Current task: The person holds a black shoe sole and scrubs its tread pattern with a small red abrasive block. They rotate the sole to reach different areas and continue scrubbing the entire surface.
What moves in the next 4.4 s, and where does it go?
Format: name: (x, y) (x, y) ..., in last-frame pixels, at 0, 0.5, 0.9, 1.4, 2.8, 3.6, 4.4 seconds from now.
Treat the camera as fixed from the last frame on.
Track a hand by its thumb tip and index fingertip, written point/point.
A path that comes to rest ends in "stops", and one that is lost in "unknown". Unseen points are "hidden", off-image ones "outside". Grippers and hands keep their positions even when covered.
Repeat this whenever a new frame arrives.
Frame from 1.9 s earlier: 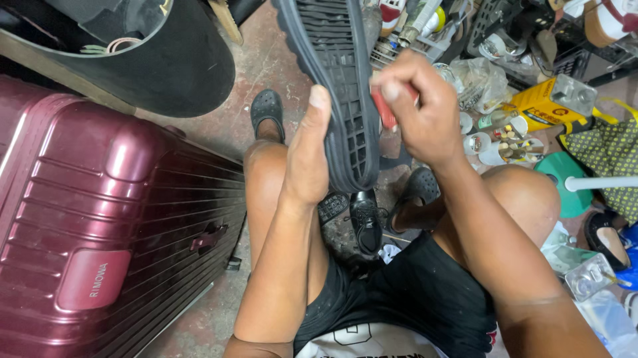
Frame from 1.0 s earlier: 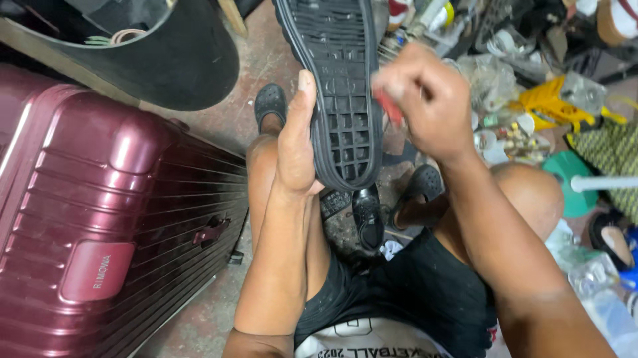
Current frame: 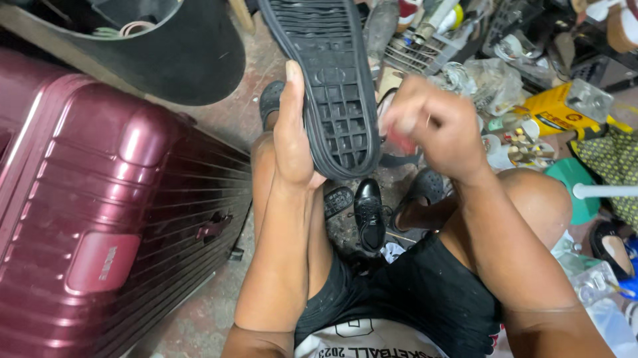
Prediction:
black rubber shoe sole: (326, 58) (346, 63) (322, 57) (292, 55) (309, 52) (288, 50) (310, 54)
red folded sandpaper piece: (401, 137) (411, 86) (386, 113) (376, 128) (375, 92) (370, 119) (373, 97)
left hand: (286, 66)/(351, 75) (330, 88)/(385, 95) (315, 95)/(354, 91) (299, 95)/(334, 76) (314, 101)/(343, 69) (287, 95)/(338, 76) (315, 107)/(343, 80)
right hand: (394, 117)/(387, 126) (405, 79)/(401, 62) (379, 102)/(376, 95) (366, 112)/(364, 106) (383, 76)/(387, 79) (373, 98)/(376, 97) (379, 75)/(384, 80)

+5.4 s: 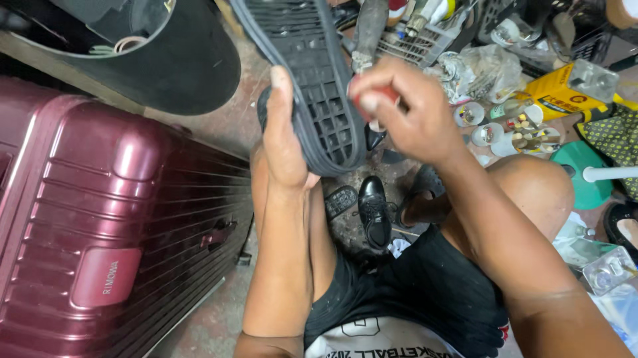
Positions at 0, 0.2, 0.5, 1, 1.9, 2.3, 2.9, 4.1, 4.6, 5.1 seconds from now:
black rubber shoe sole: (310, 56) (309, 59) (310, 61) (323, 67) (328, 67) (326, 67) (340, 70) (328, 56) (334, 67) (305, 94)
red folded sandpaper piece: (377, 99) (370, 116) (373, 132) (382, 93) (388, 108) (380, 103) (387, 97) (407, 97) (401, 110) (398, 110)
left hand: (271, 69)/(330, 67) (272, 70)/(331, 70) (272, 73)/(325, 72) (280, 69)/(340, 75) (299, 84)/(342, 84) (298, 88)/(340, 89) (323, 89)/(369, 98) (314, 91)/(346, 84) (292, 88)/(341, 60) (243, 79)/(322, 66)
right hand: (376, 97)/(369, 93) (363, 120)/(356, 119) (357, 131)/(352, 129) (380, 89)/(375, 91) (382, 107)/(379, 107) (380, 103)/(372, 98) (381, 95)/(377, 84) (408, 96)/(403, 86) (378, 112)/(393, 96) (385, 114)/(384, 107)

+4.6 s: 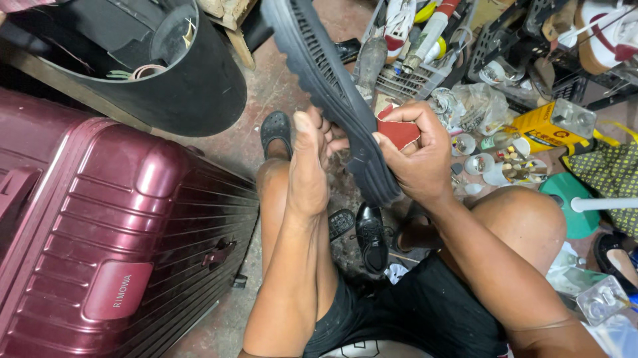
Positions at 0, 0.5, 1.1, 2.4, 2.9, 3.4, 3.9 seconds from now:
black rubber shoe sole: (336, 94) (311, 119) (350, 133) (348, 121) (274, 112) (313, 100) (338, 105)
red folded sandpaper piece: (398, 134) (395, 135) (380, 125) (427, 115) (367, 141) (407, 83) (438, 71)
left hand: (300, 114)/(343, 89) (254, 105)/(326, 94) (309, 113)/(373, 119) (312, 118)/(371, 111) (239, 114)/(274, 88) (316, 115)/(291, 79) (329, 129)/(315, 88)
right hand: (376, 136)/(390, 121) (384, 137)/(383, 132) (383, 134)/(385, 133) (423, 110)/(420, 100) (365, 132)/(359, 126) (410, 74)/(405, 71) (439, 62)/(433, 59)

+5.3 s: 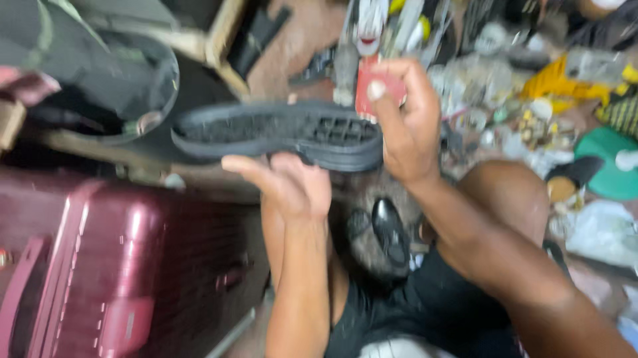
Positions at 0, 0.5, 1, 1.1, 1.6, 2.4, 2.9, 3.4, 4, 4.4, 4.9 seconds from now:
black rubber shoe sole: (279, 131) (236, 149) (171, 189) (168, 186) (171, 196) (165, 189) (163, 187) (186, 164) (190, 151) (188, 145) (196, 141)
red folded sandpaper piece: (379, 92) (374, 118) (331, 175) (333, 159) (337, 167) (333, 166) (314, 188) (331, 177) (323, 167) (330, 164) (339, 156)
left hand: (226, 168)/(271, 102) (216, 201)/(265, 118) (205, 250)/(236, 146) (210, 251)/(233, 142) (211, 256)/(232, 148) (199, 248)/(223, 140) (198, 239)/(220, 141) (213, 214)/(242, 135) (217, 197)/(247, 128) (199, 186)/(242, 128) (191, 181)/(245, 127)
right hand: (377, 90)/(373, 82) (367, 120)/(366, 115) (314, 164)/(317, 173) (325, 153)/(324, 163) (331, 151)/(331, 165) (328, 166)/(325, 169) (310, 178)/(307, 184) (322, 181)/(320, 181) (314, 171)/(311, 167) (319, 169)/(316, 165) (326, 149)/(327, 151)

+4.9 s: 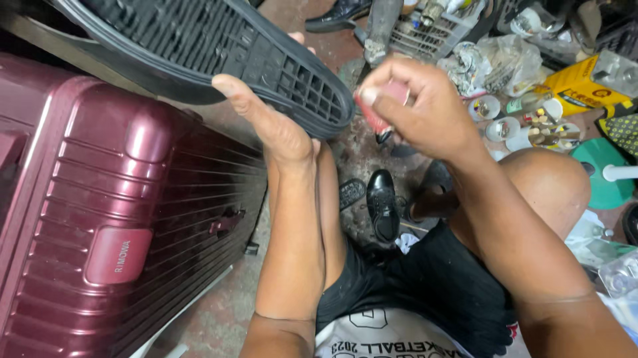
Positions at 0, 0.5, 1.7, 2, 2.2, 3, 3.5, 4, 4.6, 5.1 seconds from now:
black rubber shoe sole: (224, 45) (214, 59) (250, 40) (261, 43) (274, 44) (251, 38) (234, 43) (285, 41) (342, 53) (309, 57)
red folded sandpaper piece: (381, 105) (368, 124) (365, 122) (420, 113) (403, 113) (385, 115) (377, 133) (405, 120) (428, 121) (448, 122)
left hand: (213, 93)/(283, 44) (242, 112)/(291, 53) (229, 89)/(299, 42) (216, 73)/(295, 35) (223, 69)/(303, 33) (240, 101)/(304, 29) (225, 93)/(284, 33) (255, 62)/(322, 49) (303, 46)/(359, 49) (259, 54)/(332, 49)
right hand: (370, 94)/(368, 97) (351, 109)/(351, 120) (353, 131)/(355, 120) (403, 112)/(398, 106) (387, 118)/(387, 112) (376, 100)/(369, 106) (374, 126)/(364, 115) (376, 122)/(373, 110) (387, 140)/(386, 130) (415, 116)/(418, 115)

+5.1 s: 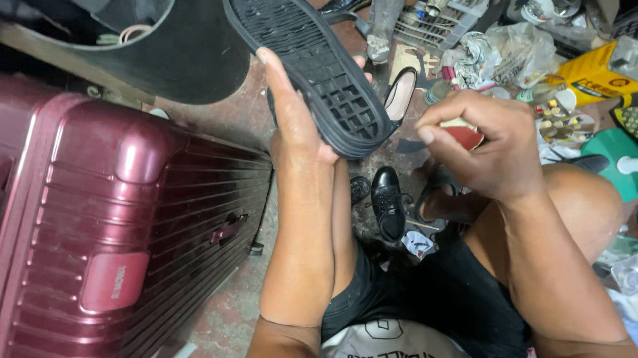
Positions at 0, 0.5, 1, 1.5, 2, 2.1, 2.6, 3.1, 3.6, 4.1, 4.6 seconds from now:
black rubber shoe sole: (311, 65) (341, 64) (322, 70) (302, 78) (301, 76) (288, 67) (279, 46) (289, 49) (304, 51) (299, 51) (290, 46)
red folded sandpaper piece: (462, 135) (416, 148) (430, 165) (446, 118) (434, 129) (427, 127) (407, 132) (413, 146) (402, 135) (391, 129) (401, 146)
left hand: (257, 63)/(336, 56) (303, 53)/(360, 60) (267, 58)/(337, 53) (246, 71)/(316, 48) (245, 78)/(318, 51) (239, 84)/(313, 46) (256, 105)/(326, 50) (268, 116)/(353, 55) (274, 113)/(357, 59) (267, 106)/(356, 54) (248, 99)/(345, 46)
right hand: (425, 129)/(429, 127) (387, 145)/(391, 137) (400, 156)/(407, 152) (437, 118)/(442, 86) (425, 118)/(420, 103) (421, 117)/(416, 104) (382, 127)/(381, 124) (385, 139)/(382, 138) (384, 130)/(380, 126) (376, 125)/(374, 121) (377, 144)/(376, 139)

